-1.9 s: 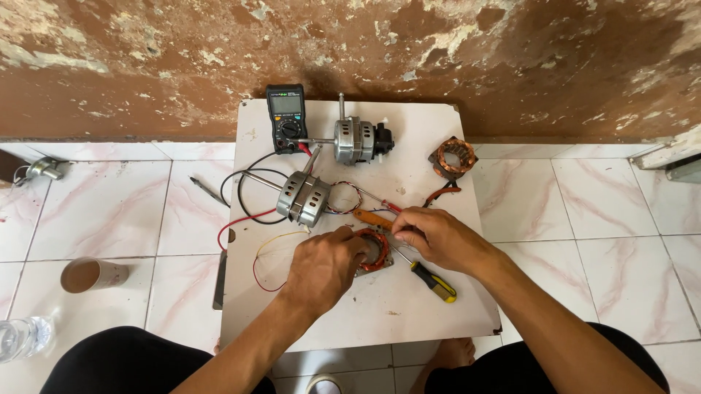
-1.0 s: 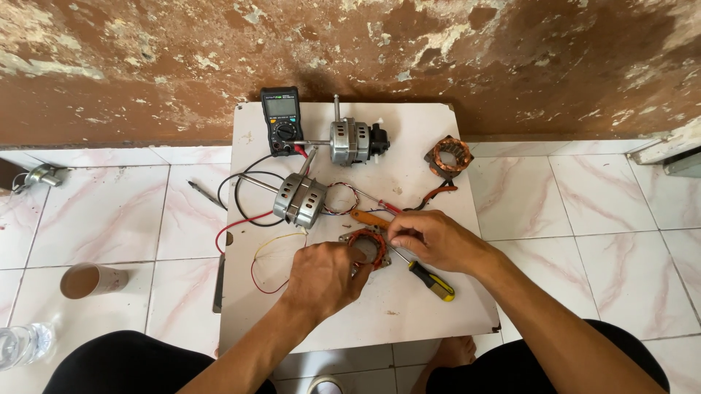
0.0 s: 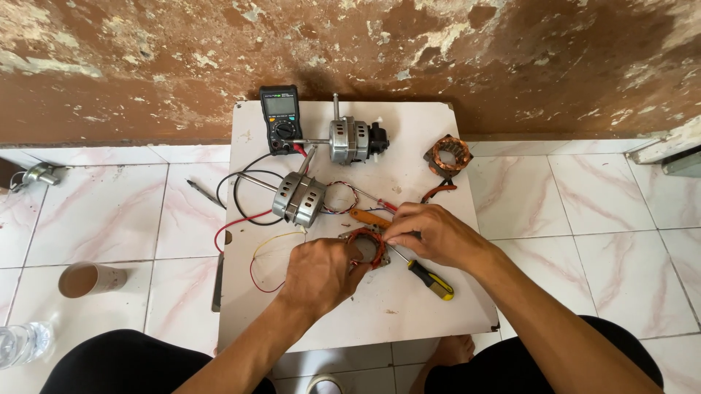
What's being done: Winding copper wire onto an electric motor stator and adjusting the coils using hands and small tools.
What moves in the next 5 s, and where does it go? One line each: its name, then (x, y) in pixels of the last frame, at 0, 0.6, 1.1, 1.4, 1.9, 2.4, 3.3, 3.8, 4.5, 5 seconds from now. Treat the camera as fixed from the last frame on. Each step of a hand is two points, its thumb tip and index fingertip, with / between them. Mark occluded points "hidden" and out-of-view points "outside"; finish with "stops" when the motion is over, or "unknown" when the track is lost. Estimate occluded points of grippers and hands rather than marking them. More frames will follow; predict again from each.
left hand: (357, 269)/(352, 262) (363, 268)/(362, 264) (363, 268)/(361, 263) (360, 270)/(362, 264) (358, 268)/(361, 261) (358, 261)/(360, 251) (362, 260)/(358, 257) (361, 261)/(358, 257) (365, 260)/(364, 256) (369, 248)/(363, 258)
right hand: (391, 239)/(387, 244) (392, 245)/(382, 244) (387, 247)/(381, 246) (385, 250)/(381, 249) (385, 249)/(379, 246) (393, 242)/(388, 243) (402, 247)/(398, 254) stops

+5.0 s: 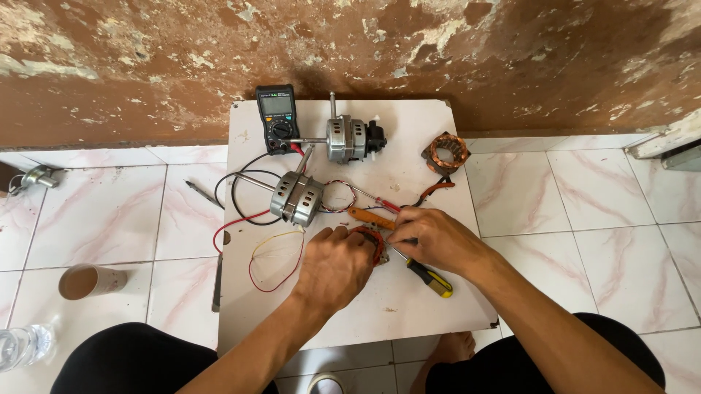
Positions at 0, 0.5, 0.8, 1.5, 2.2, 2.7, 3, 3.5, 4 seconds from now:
left hand: (367, 244)/(362, 254) (353, 243)/(352, 247) (365, 242)/(359, 237) (365, 273)/(368, 227) (366, 272)/(366, 228) (368, 268)/(368, 232) (368, 267)/(368, 231) (365, 266)/(364, 238) (367, 266)/(368, 234)
right hand: (398, 244)/(397, 250) (395, 239)/(380, 228) (368, 257)/(360, 257) (416, 202)/(398, 220) (466, 183)/(449, 200) (406, 253)/(400, 243) (395, 271)/(382, 259) (387, 275)/(374, 274) (392, 282)/(382, 280)

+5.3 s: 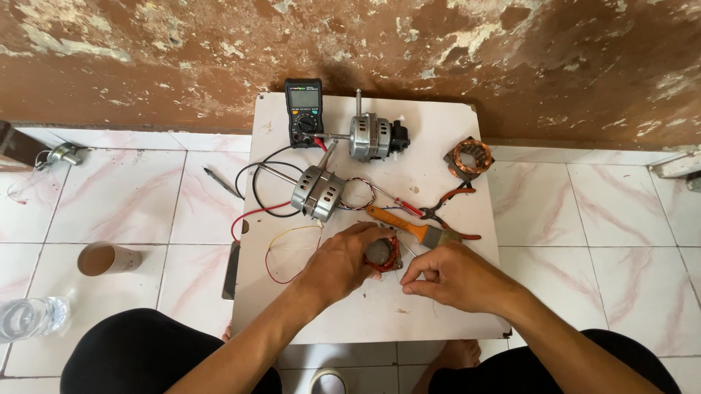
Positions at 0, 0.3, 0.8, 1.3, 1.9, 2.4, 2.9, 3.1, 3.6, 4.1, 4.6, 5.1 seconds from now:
left hand: (376, 275)/(393, 234) (378, 275)/(394, 232) (371, 272)/(373, 261) (371, 272)/(370, 262) (370, 274)/(370, 260) (372, 275)/(369, 262) (370, 274)/(367, 259) (370, 274)/(366, 258) (385, 280)/(370, 259) (385, 274)/(374, 248) (382, 275)/(376, 241) (388, 275)/(376, 223)
right hand: (414, 288)/(407, 294) (411, 293)/(404, 298) (417, 280)/(409, 280) (420, 261)/(412, 250) (412, 249)/(404, 245) (415, 259)/(408, 260) (412, 274)/(423, 276) (416, 270)/(422, 271) (416, 261)/(412, 265) (415, 259)/(406, 259) (418, 256)/(406, 257) (417, 263)/(411, 258)

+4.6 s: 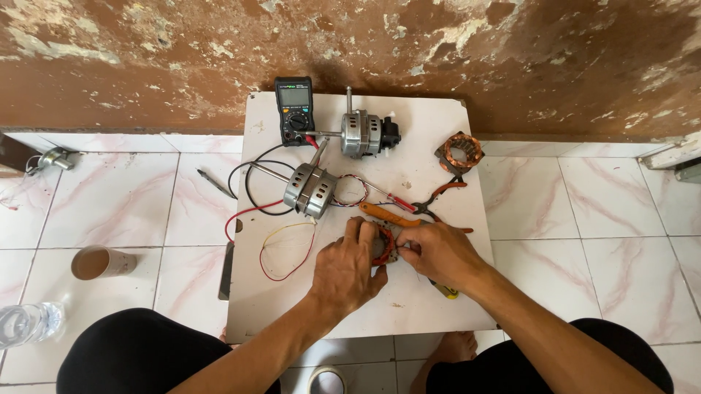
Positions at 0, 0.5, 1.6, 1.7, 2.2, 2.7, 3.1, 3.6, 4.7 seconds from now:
stator with reddish copper windings: (377, 244) (377, 245) (376, 246) (376, 245) (375, 245) (379, 240) (400, 221) (398, 233) (391, 238)
left hand: (377, 270)/(370, 236) (383, 270)/(370, 219) (376, 273)/(371, 223) (375, 272)/(372, 224) (373, 270)/(373, 224) (394, 270)/(380, 222) (387, 223)/(408, 214) (385, 222)/(405, 226) (374, 192)/(414, 235)
right hand: (411, 251)/(400, 252) (411, 257)/(405, 253) (415, 244)/(411, 245) (417, 242)/(413, 244) (424, 233)/(419, 236) (425, 208)/(425, 172) (483, 216)/(507, 199) (416, 246)/(419, 224) (396, 224)/(401, 215)

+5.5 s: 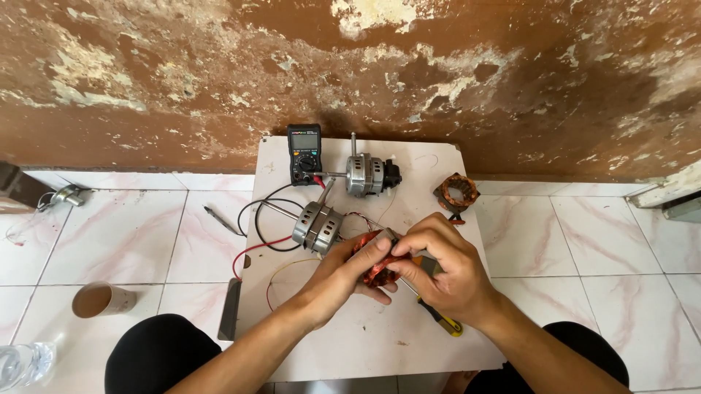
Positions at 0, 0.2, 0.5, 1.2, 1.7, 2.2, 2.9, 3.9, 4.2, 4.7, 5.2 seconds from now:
stator with reddish copper windings: (378, 259) (375, 244) (373, 240) (365, 237) (375, 265) (370, 282) (367, 282) stops
left hand: (383, 240)/(400, 256) (392, 253)/(393, 230) (400, 268)/(379, 201) (391, 266)/(353, 184) (378, 294)/(384, 224) (372, 314)/(376, 256) (372, 315)/(370, 256) (357, 315)/(360, 262) (356, 312)/(359, 262) (361, 314)/(360, 264) (358, 304)/(355, 266)
right hand: (391, 264)/(397, 254) (390, 267)/(400, 260) (397, 266)/(406, 266) (421, 253)/(420, 238) (421, 214)/(407, 224) (421, 220)/(406, 230) (395, 295)/(392, 293) (406, 295)/(394, 295) (402, 310)/(399, 311) (403, 297)/(395, 299) (400, 295)/(391, 298)

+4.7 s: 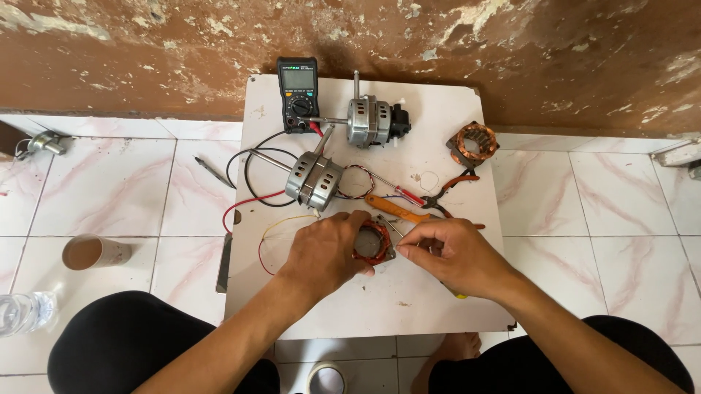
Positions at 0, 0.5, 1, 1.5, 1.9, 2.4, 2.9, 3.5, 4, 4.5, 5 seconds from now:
left hand: (364, 274)/(363, 221) (362, 264)/(358, 223) (355, 260)/(356, 237) (354, 259)/(357, 235) (353, 257)/(357, 236) (352, 259)/(356, 238) (357, 257)/(362, 237) (359, 257)/(360, 236) (363, 251)/(366, 235) (365, 242)/(370, 232) (352, 240)/(351, 236)
right hand: (411, 257)/(402, 259) (408, 255)/(398, 258) (408, 254)/(411, 262) (410, 248)/(399, 247) (421, 248)/(406, 240) (420, 258)/(407, 236) (407, 250)/(399, 247) (405, 256)/(400, 258) (397, 242)/(393, 250) (395, 229)/(393, 248) (408, 236)/(417, 255)

